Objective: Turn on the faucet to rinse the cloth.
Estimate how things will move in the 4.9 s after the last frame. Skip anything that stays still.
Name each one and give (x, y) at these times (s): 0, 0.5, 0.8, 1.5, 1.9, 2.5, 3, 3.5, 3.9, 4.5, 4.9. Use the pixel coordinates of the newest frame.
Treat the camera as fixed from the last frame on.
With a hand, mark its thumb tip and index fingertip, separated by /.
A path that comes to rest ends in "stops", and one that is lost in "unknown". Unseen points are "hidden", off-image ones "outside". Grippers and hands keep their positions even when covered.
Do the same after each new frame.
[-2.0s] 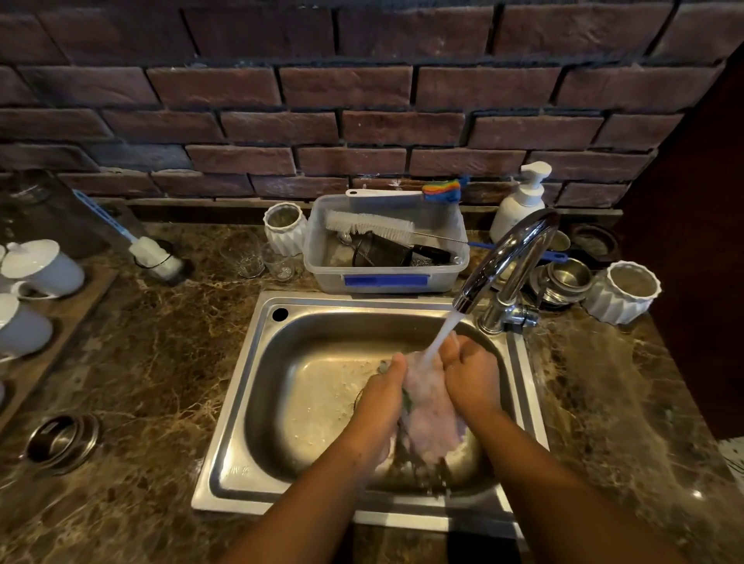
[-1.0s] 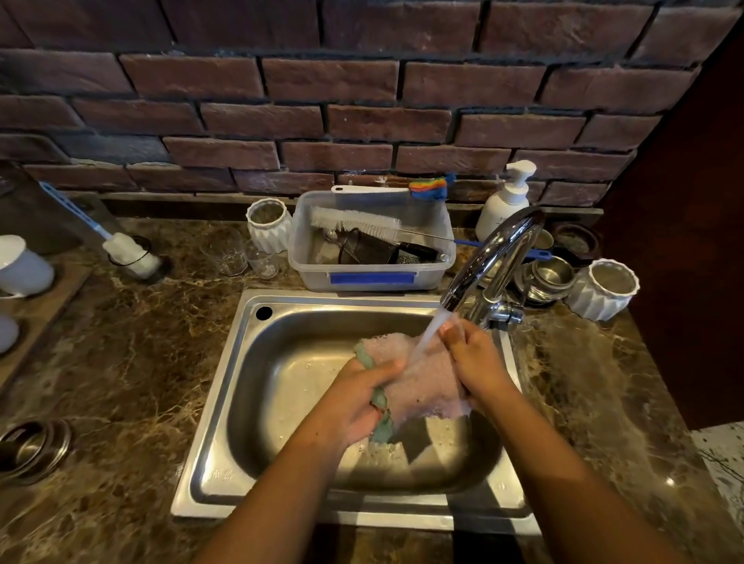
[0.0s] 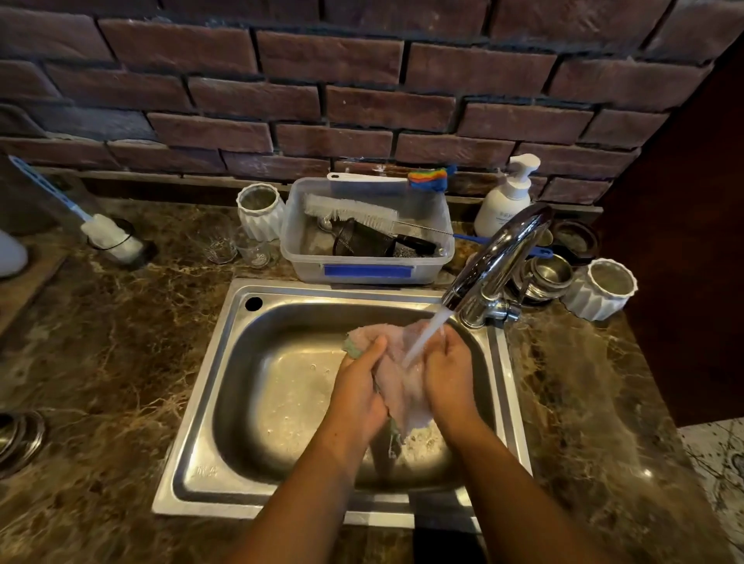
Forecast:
pink and green cloth: (398, 372) (400, 377) (392, 377) (381, 364) (407, 383) (413, 389) (403, 362) (391, 340) (404, 368) (388, 367) (407, 394)
left hand: (389, 338)/(393, 332) (390, 342)/(423, 344) (367, 331)/(393, 333) (362, 326)/(391, 327) (377, 348)/(406, 350) (384, 351)/(411, 350) (395, 342)/(423, 342) (392, 328)/(417, 333) (374, 327)/(404, 335) (356, 334)/(381, 339) (381, 356)/(412, 356)
right hand: (433, 330)/(418, 327) (403, 330)/(402, 328) (430, 331)/(419, 335) (382, 344)/(376, 343) (429, 332)/(424, 336) (431, 329)/(429, 338) (411, 326)/(414, 339) (376, 340)/(377, 348) (448, 316)/(434, 332) (419, 322)/(411, 335) (429, 329)/(421, 341)

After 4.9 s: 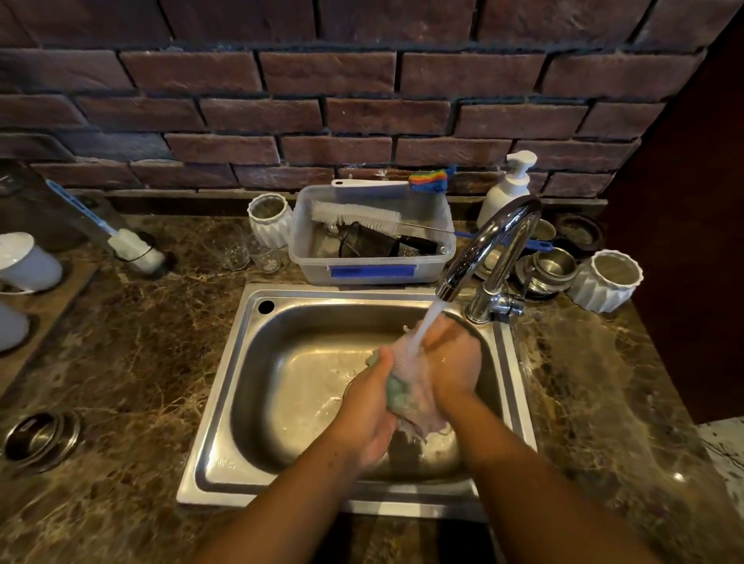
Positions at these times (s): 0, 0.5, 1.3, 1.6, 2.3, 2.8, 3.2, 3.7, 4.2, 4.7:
pink and green cloth: (412, 386) (395, 336) (397, 365) (393, 357) (393, 362) (409, 371) (403, 368) (374, 337) (397, 363) (409, 378)
left hand: (385, 349)/(415, 350) (397, 327)/(422, 330) (378, 337)/(409, 338) (368, 320)/(394, 327) (385, 327)/(406, 332) (374, 336)/(399, 343) (383, 339)/(412, 342) (394, 323)/(418, 332) (368, 327)/(389, 334) (372, 346)/(394, 350)
right hand: (432, 324)/(425, 336) (386, 336)/(386, 353) (412, 312)/(412, 328) (416, 319)/(408, 335) (380, 346)/(378, 353) (443, 310)/(435, 334) (414, 322)/(411, 336) (389, 333)/(382, 349) (415, 325)/(405, 330) (421, 333)/(416, 343)

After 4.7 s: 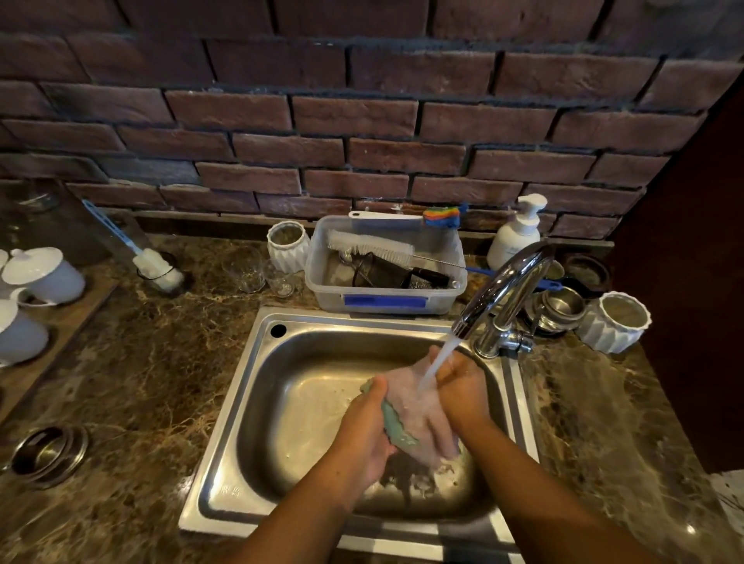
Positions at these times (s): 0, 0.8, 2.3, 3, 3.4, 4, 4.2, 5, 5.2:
pink and green cloth: (417, 410) (399, 387) (406, 353) (419, 365) (406, 400) (405, 395) (408, 359) (420, 408) (417, 405)
left hand: (384, 377)/(404, 381) (372, 353)/(395, 362) (413, 354)/(435, 363) (418, 363)/(444, 373) (380, 362)/(405, 369) (371, 361)/(401, 366) (417, 358)/(439, 363) (406, 373)/(433, 376) (388, 367)/(413, 374)
right hand: (430, 366)/(425, 375) (423, 343)/(415, 361) (384, 361)/(385, 366) (413, 351)/(412, 370) (421, 351)/(421, 371) (432, 350)/(426, 363) (403, 369)/(398, 366) (426, 361)/(434, 374) (454, 346)/(447, 368)

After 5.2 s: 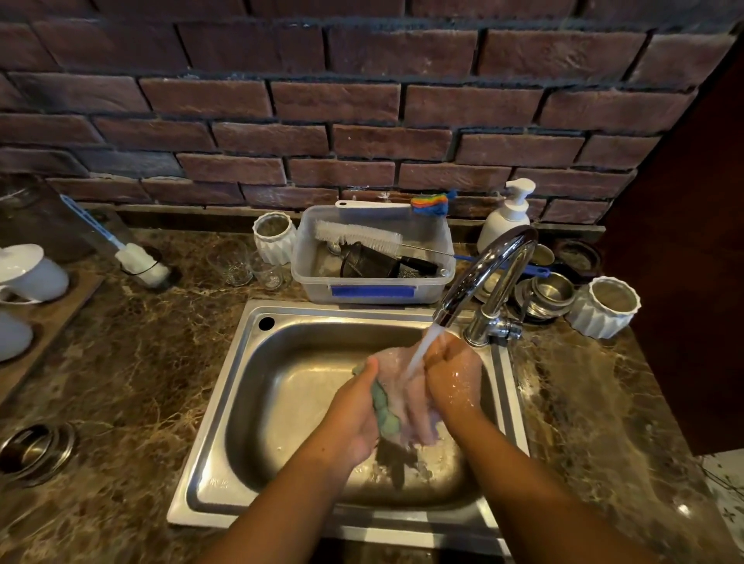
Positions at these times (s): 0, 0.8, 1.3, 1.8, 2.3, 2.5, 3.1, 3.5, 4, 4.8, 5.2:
pink and green cloth: (403, 395) (392, 383) (409, 382) (421, 390) (406, 391) (416, 388) (420, 402) (404, 380) (388, 346) (406, 399) (388, 393)
left hand: (373, 358)/(400, 364) (383, 342)/(408, 356) (379, 344)/(407, 353) (393, 352)/(419, 352) (390, 356)/(423, 358) (384, 353)/(410, 356) (391, 359)/(415, 365) (393, 350)/(422, 356) (402, 343)/(423, 354) (394, 363)/(421, 364) (372, 351)/(397, 356)
right hand: (441, 336)/(433, 357) (399, 336)/(398, 365) (441, 334)/(432, 350) (440, 324)/(440, 345) (401, 340)/(406, 361) (442, 333)/(436, 349) (432, 345)/(429, 358) (401, 338)/(405, 357) (392, 353)/(389, 362) (419, 340)/(415, 354) (378, 363)/(373, 377)

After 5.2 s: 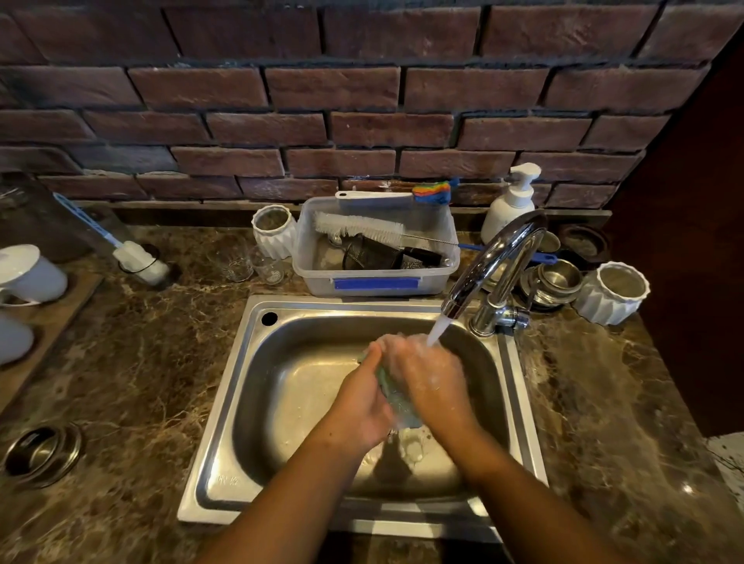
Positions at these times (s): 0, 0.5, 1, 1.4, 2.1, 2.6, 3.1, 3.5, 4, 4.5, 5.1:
pink and green cloth: (395, 386) (424, 392) (414, 374) (387, 349) (395, 371) (387, 350) (408, 377) (414, 388) (408, 380) (398, 348) (406, 338)
left hand: (378, 345)/(403, 349) (391, 355)/(421, 361) (380, 348)/(415, 351) (402, 342)/(423, 348) (393, 349)/(419, 352) (405, 344)/(427, 354) (387, 345)/(415, 353) (383, 362)/(409, 366) (384, 349)/(411, 354) (402, 342)/(426, 353) (406, 337)/(427, 348)
right hand: (384, 356)/(379, 370) (445, 328)/(438, 345) (416, 319)/(414, 332) (374, 363)/(379, 367) (397, 340)/(385, 361) (394, 356)/(391, 370) (421, 333)/(416, 358) (429, 337)/(427, 340) (427, 330)/(422, 337) (396, 340)/(391, 356) (395, 337)/(392, 346)

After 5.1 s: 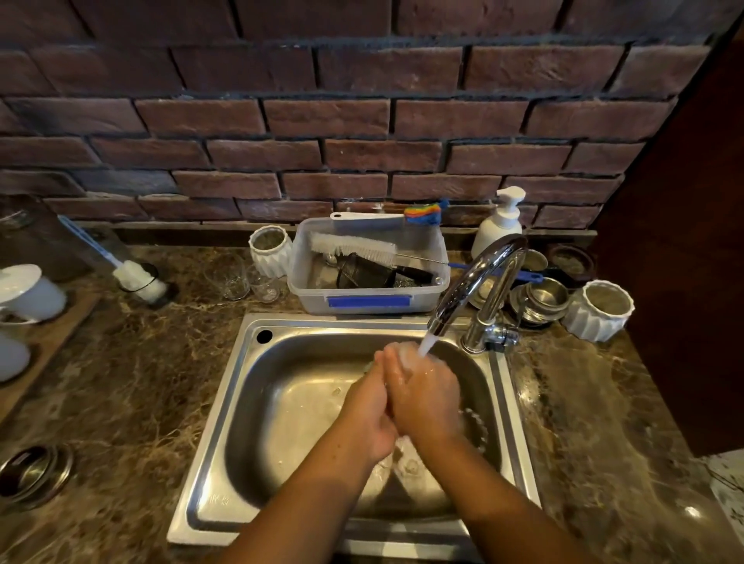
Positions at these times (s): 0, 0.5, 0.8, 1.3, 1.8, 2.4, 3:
pink and green cloth: (398, 355) (405, 382) (410, 399) (403, 409) (383, 378) (401, 390) (378, 356)
left hand: (397, 354)/(418, 365) (395, 358)/(415, 368) (381, 368)/(408, 374) (384, 372)/(411, 372) (383, 364)/(410, 369) (389, 364)/(415, 370) (396, 348)/(418, 354)
right hand: (387, 355)/(385, 363) (379, 361)/(374, 368) (419, 352)/(417, 355) (420, 339)/(414, 357) (387, 366)/(388, 382) (400, 355)/(401, 369) (373, 413)/(384, 415)

